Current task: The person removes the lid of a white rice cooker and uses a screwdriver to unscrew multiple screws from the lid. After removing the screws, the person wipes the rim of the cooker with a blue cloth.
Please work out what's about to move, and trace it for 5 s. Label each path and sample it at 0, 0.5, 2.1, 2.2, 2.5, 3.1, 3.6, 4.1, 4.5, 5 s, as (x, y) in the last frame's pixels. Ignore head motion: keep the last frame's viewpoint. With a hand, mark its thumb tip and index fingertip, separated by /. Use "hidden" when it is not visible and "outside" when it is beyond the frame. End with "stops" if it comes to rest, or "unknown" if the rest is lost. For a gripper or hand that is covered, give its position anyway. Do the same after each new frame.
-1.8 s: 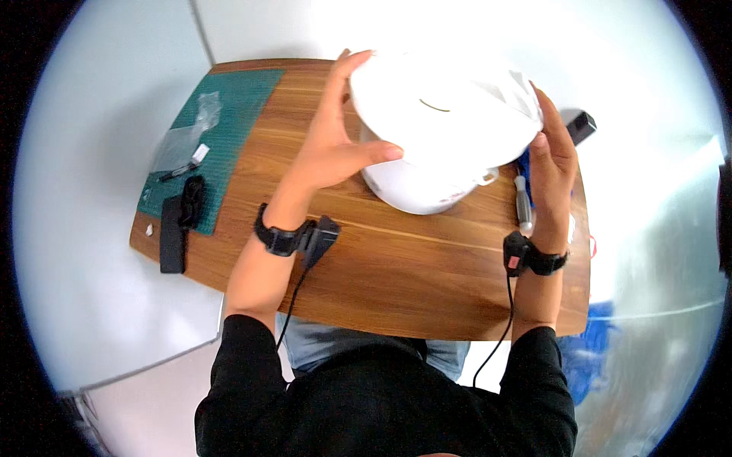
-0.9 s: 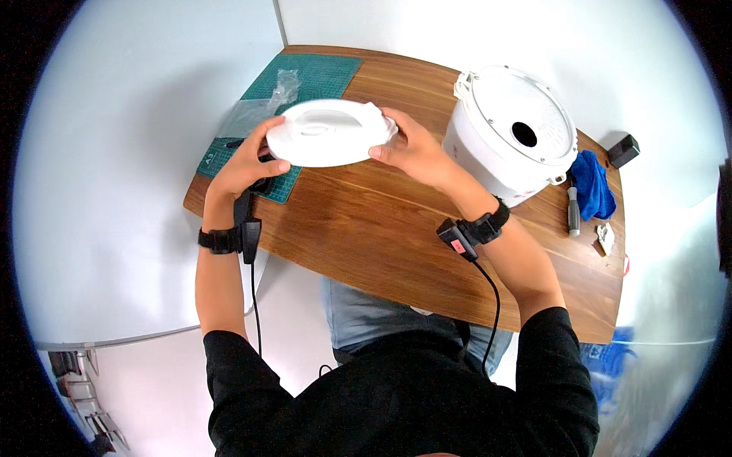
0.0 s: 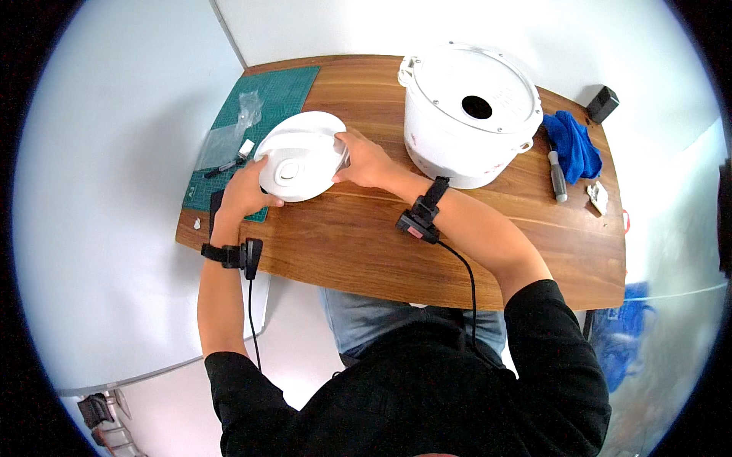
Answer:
white rice cooker lid: (302, 157) (310, 156) (334, 151) stops
white rice cooker body: (469, 117) (469, 117) (490, 127) stops
gray-handled screwdriver: (555, 167) (555, 167) (567, 145) (574, 139) (595, 117) (559, 101) (563, 56) (569, 68) (568, 72) (562, 74)
left hand: (278, 208)/(266, 156) (277, 195)/(266, 148) (481, 167)/(487, 130) (487, 170)/(489, 129) (500, 150)/(492, 99) (473, 125)/(481, 113) (512, 130)/(510, 117) (516, 141)/(515, 126) (517, 143)/(518, 127) (518, 128)/(526, 117)
right hand: (334, 180)/(338, 136) (346, 200)/(340, 151) (572, 159)/(581, 152) (582, 154)/(590, 149) (620, 146)/(620, 141) (610, 101)/(593, 86) (550, 41)/(539, 43) (554, 54)/(544, 43) (553, 58)/(546, 47) (549, 75)/(534, 58)

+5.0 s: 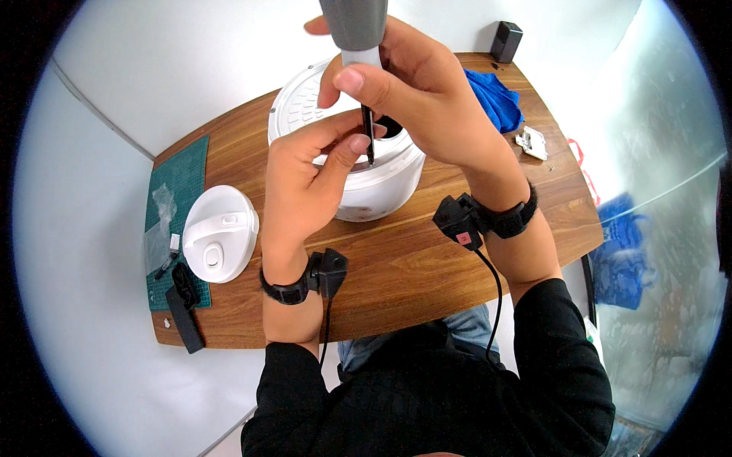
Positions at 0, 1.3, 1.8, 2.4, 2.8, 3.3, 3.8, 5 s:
gray-handled screwdriver: (360, 57) (357, 54) (376, 53) (381, 54) (376, 48) (381, 48) (399, 47) (440, 54)
small metal screw: (371, 165) (370, 162) hidden hidden hidden hidden hidden (382, 149)
left hand: (364, 138)/(372, 118) (375, 138)/(378, 126) (377, 134)/(375, 122) (373, 141)/(377, 129) (376, 141)/(379, 130) (385, 146)/(374, 126) (374, 161)/(380, 122) (390, 150)/(389, 129)
right hand: (329, 77)/(324, 58) (325, 76)/(339, 29) (343, 77)/(360, 8) (346, 73)/(351, 23) (351, 44)/(360, 8) (353, 35)/(376, 6) (376, 41)/(386, 6) (455, 11)/outside

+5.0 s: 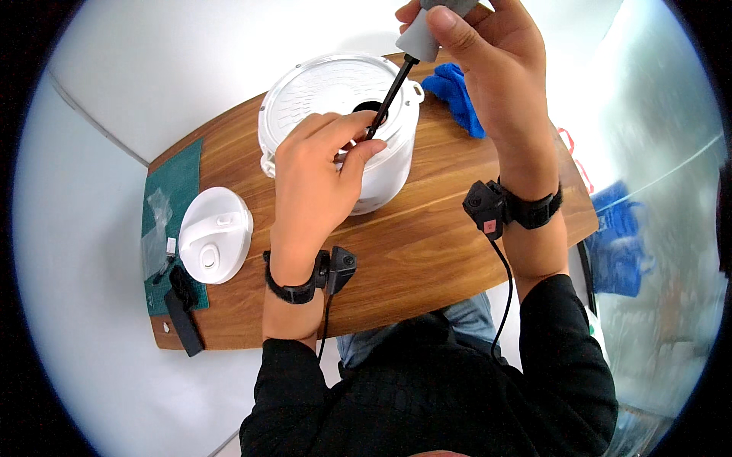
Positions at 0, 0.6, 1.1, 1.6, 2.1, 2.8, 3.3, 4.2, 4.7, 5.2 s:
white rice cooker body: (343, 133) (343, 133) (343, 133) (343, 133) (343, 133) (344, 129) (344, 130) (370, 129) (370, 124) (363, 127)
gray-handled screwdriver: (419, 43) (577, 85) (568, 78) (556, 81) (544, 76) (443, 51) (421, 60) (450, 64) (432, 62) (393, 53)
small metal screw: (367, 138) hidden hidden hidden (533, 149) hidden hidden hidden hidden hidden
small metal screw: hidden hidden hidden hidden hidden hidden (283, 154) (283, 154) (331, 155) (388, 159)
left hand: (376, 141)/(374, 119) (492, 152)/(486, 154) (504, 162)/(500, 159) (504, 161)/(505, 155) (475, 218)/(491, 199) (344, 176)/(345, 133) (301, 200)/(301, 135) (407, 190)/(388, 135) (389, 143)/(396, 116) (388, 133)/(394, 120)
right hand: outside (594, 73)/(599, 66) (584, 64)/(587, 59) (565, 62)/(572, 54) (550, 62)/(550, 45) (469, 26)/outside (442, 33)/outside (471, 36)/(481, 1) (458, 44)/(457, 7) (421, 63)/(404, 20)

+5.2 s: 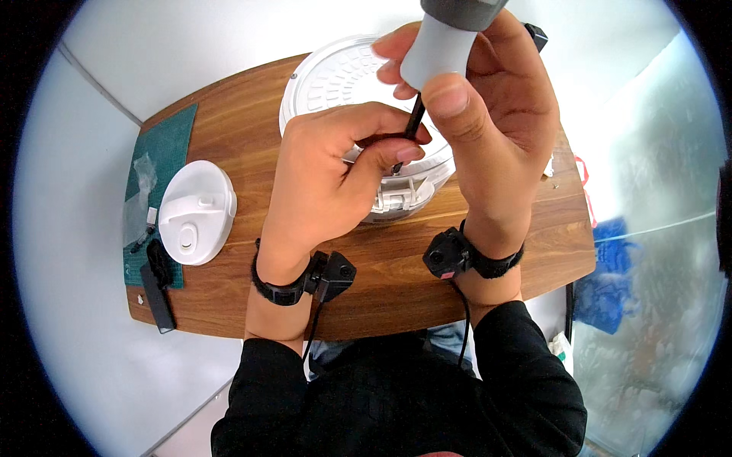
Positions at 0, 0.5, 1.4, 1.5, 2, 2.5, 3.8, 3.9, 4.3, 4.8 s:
gray-handled screwdriver: (437, 55) (438, 56) (458, 52) (460, 48) (445, 55) (450, 56) (449, 46) (447, 41) (458, 38) (539, 68)
small metal screw: (396, 173) (396, 171) hidden hidden hidden hidden (410, 182) (410, 179) (409, 172) (408, 164)
left hand: (403, 147)/(413, 134) (406, 149)/(417, 133) (404, 147)/(409, 136) (402, 145)/(407, 133) (409, 149)/(410, 138) (401, 146)/(410, 135) (392, 168)/(415, 140) (387, 169)/(411, 140) (396, 165)/(415, 133) (397, 150)/(418, 124)
right hand: (478, 82)/(459, 13) (485, 75)/(439, 2) (397, 85)/(423, 22) (401, 75)/outside (384, 81)/(405, 5) (405, 83)/outside (420, 54)/outside (400, 56)/outside (423, 41)/outside (575, 52)/outside

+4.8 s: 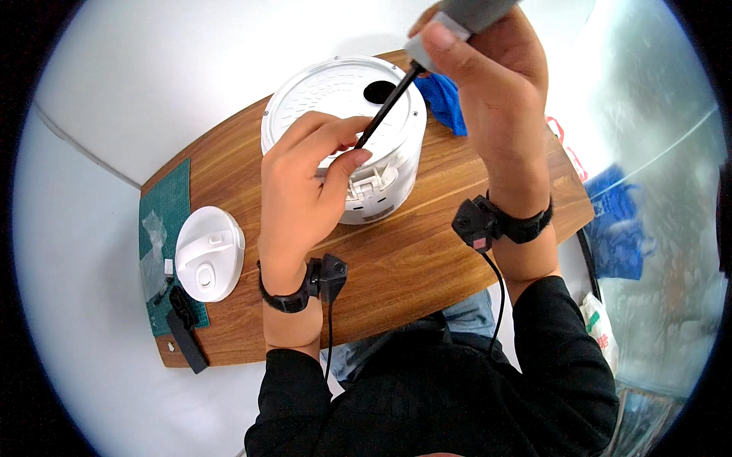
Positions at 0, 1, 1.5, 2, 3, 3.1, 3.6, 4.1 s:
white rice cooker body: (347, 137) (347, 137) (347, 137) (347, 137) (360, 142) (369, 142) (380, 139) (378, 142)
gray-handled screwdriver: (432, 46) (583, 154) (570, 147) (546, 142) (443, 122) (445, 106) (442, 67) (413, 75)
small metal screw: (356, 150) (506, 169) (518, 168) (534, 167) hidden hidden hidden hidden
left hand: (359, 149)/(368, 124) (498, 174)/(492, 167) (501, 175)/(496, 161) (462, 281)/(479, 233) (353, 205)/(339, 149) (376, 208)/(358, 154) (414, 194)/(394, 154) (411, 195)/(394, 157)
right hand: (442, 22)/outside (585, 144)/(590, 132) (570, 139)/(577, 129) (550, 122)/(541, 107) (436, 84)/(415, 64) (443, 59)/(416, 46) (445, 7)/(437, 1) (393, 42)/outside

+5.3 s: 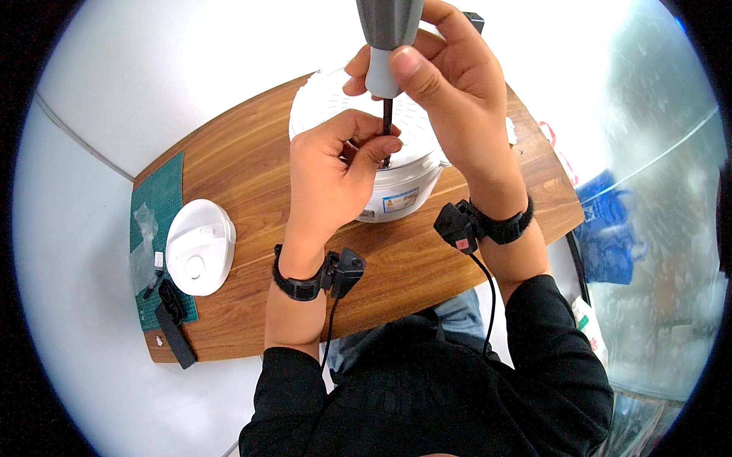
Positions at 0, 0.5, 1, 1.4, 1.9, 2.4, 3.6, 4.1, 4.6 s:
gray-handled screwdriver: (385, 72) (396, 67) (383, 60) (397, 59) (400, 58) (387, 71) (401, 62) (453, 61) (419, 52)
right hand: (377, 59)/(376, 18) (405, 57)/(365, 37) (350, 85)/(370, 37) (354, 83)/(372, 45) (358, 84)/(364, 39) (374, 82)/(370, 49) (404, 58)/(389, 18) (413, 40)/(425, 4) (401, 45)/(420, 1)

